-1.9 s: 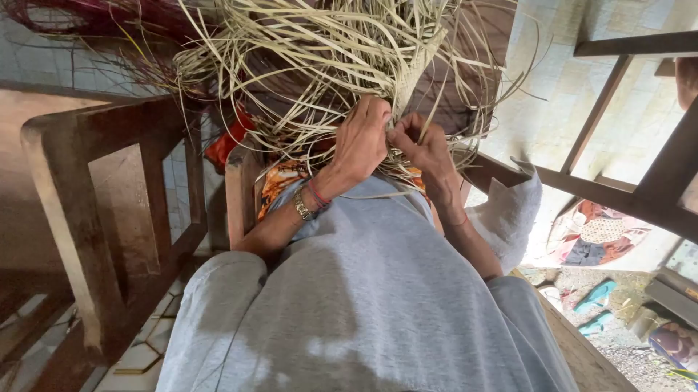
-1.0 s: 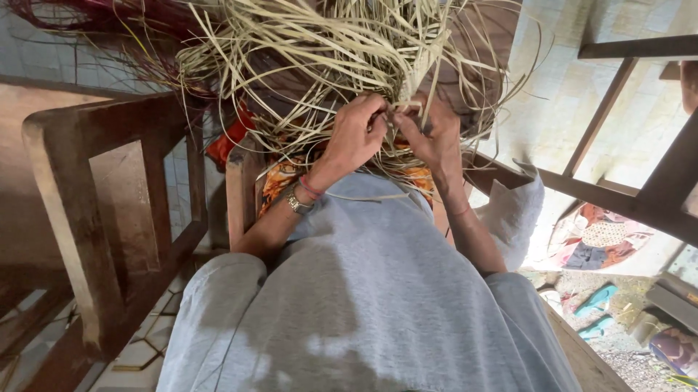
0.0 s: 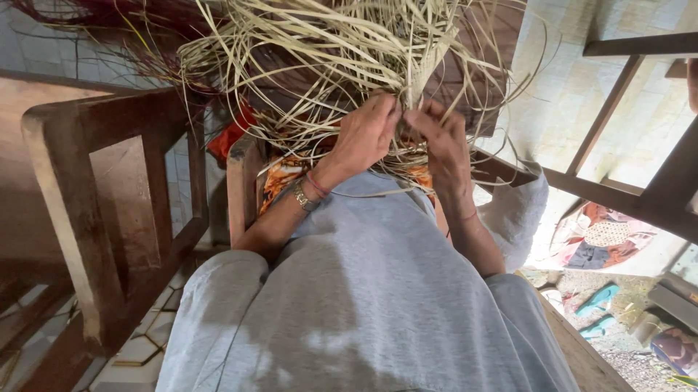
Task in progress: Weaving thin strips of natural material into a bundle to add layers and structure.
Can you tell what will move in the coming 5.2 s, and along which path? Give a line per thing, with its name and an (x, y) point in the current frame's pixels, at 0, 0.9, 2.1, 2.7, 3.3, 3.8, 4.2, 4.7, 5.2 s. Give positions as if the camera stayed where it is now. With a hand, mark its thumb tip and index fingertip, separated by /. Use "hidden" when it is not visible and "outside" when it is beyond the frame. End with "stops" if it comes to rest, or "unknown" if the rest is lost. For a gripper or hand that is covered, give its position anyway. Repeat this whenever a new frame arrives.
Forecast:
left hand: (395, 114)/(394, 115) (386, 104)/(396, 116) (397, 122)/(397, 111) (393, 113)/(398, 111) (398, 110)/(402, 114) (400, 110)/(401, 107) (402, 111)/(398, 113) (407, 106)/(407, 108) (409, 105)/(409, 102)
right hand: (409, 111)/(406, 121) (399, 116)/(403, 117) (433, 115)/(426, 105) (415, 105)/(412, 98) (407, 119)/(410, 114) (410, 105)/(417, 99) (398, 114)/(406, 107) (424, 146)/(425, 143) (449, 110)/(449, 90)

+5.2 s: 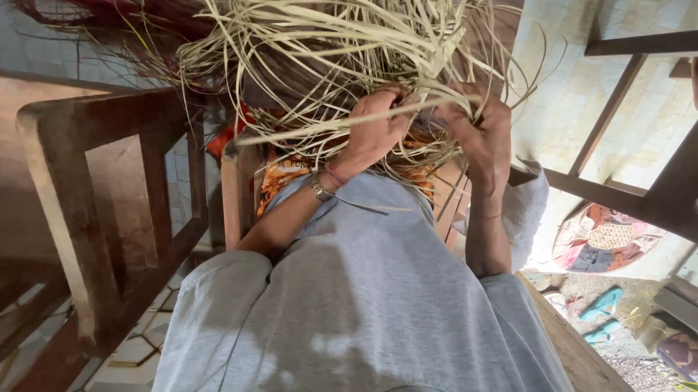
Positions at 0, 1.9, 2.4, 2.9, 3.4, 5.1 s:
left hand: (408, 104)/(408, 102) (412, 102)/(398, 108) (407, 106)/(403, 109) (416, 90)/(401, 114) (421, 95)/(411, 111) (404, 106)/(396, 99)
right hand: (447, 109)/(447, 88) (617, 149)/(643, 140) (609, 82)/(605, 79) (439, 116)/(427, 115) (415, 119)/(409, 123) unknown

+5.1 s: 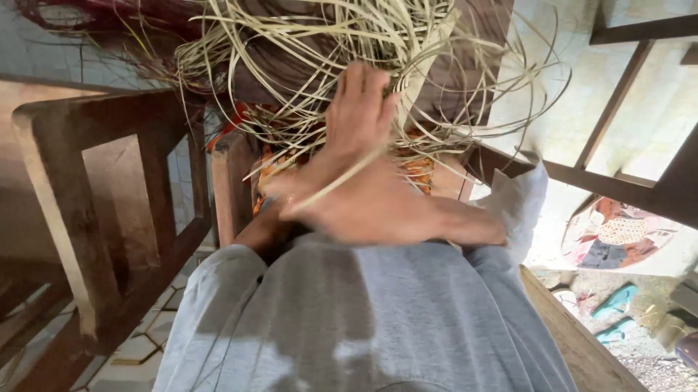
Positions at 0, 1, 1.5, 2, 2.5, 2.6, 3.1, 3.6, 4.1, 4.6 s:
left hand: (400, 94)/(391, 86) (388, 109)/(392, 96) (387, 101)/(380, 107) (392, 98)/(385, 108) (373, 99)/(380, 104) (373, 103)/(381, 101) (389, 101)/(393, 106) (390, 103)/(390, 105) (387, 109)/(389, 112) (394, 114)/(393, 115)

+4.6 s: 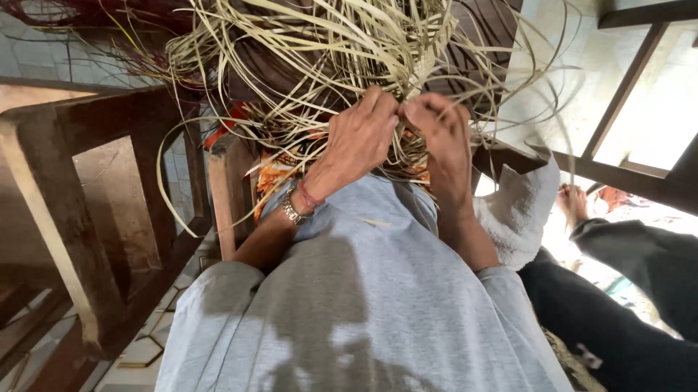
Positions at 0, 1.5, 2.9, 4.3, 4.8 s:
right hand: (406, 105)/(396, 113) (393, 137)/(395, 145) (409, 130)/(415, 137) (408, 102)/(412, 93) (411, 121)/(413, 111)

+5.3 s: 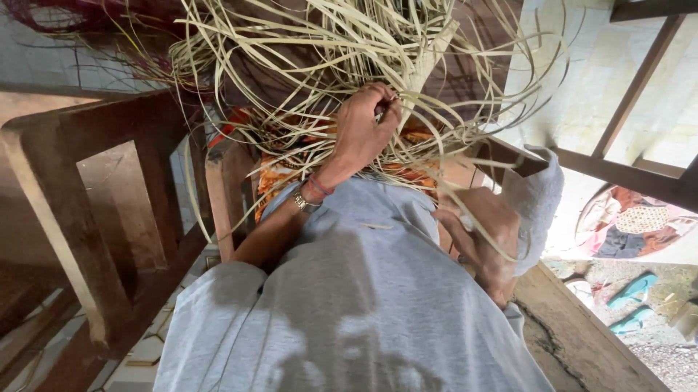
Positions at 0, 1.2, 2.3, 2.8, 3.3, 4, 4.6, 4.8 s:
partly woven bundle of pale straw strips: (410, 63) (404, 58) (401, 46) (404, 52) (407, 50) (405, 40) (413, 31) (414, 29)
left hand: (395, 106)/(394, 107) (387, 102)/(387, 106) (392, 86)/(396, 76) (401, 76)/(392, 88) (415, 64)/(391, 96) (404, 77)/(393, 80) (411, 78)/(407, 84) (413, 79)/(407, 88)
right hand: (428, 216)/(438, 201) (690, 100)/(688, 100) (403, 72)/(410, 62) (423, 116)/(427, 123) (460, 197)/(499, 135) (431, 100)/(423, 85) (443, 22)/(459, 20) (448, 12)/outside

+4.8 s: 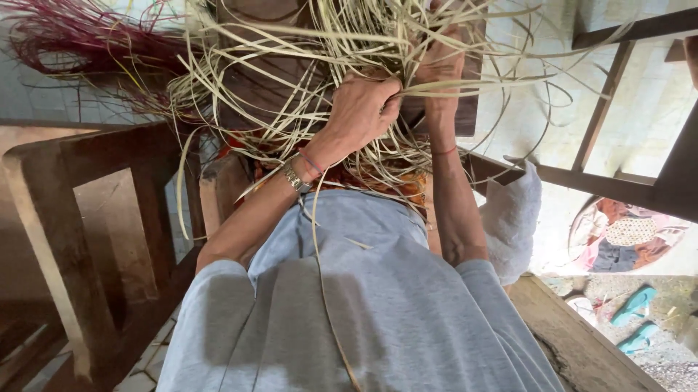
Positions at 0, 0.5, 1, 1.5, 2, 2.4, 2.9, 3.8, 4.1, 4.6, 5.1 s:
partly woven bundle of pale straw strips: (393, 57) (395, 62) (388, 70) (388, 72) (388, 74) (384, 77) (386, 78) (378, 79) (385, 82) (393, 83) (400, 75)
left hand: (394, 98)/(390, 106) (396, 102)/(386, 100) (376, 104)/(375, 107) (365, 110)/(372, 108) (378, 108)/(380, 112) (371, 116)/(373, 119) (366, 129)/(366, 129) (368, 127)/(369, 119) (370, 116)/(372, 121) (377, 122)/(373, 123) (382, 125)/(380, 126)
right hand: (422, 43)/(449, 27) (444, 72)/(449, 63) (424, 74)/(420, 64) (398, 105)/(387, 93) (387, 130)/(387, 125) (383, 140)/(386, 150) (380, 143)/(376, 147) (379, 125)/(386, 117) (409, 144)/(402, 139) (393, 142)/(399, 135) (402, 112)/(398, 116)

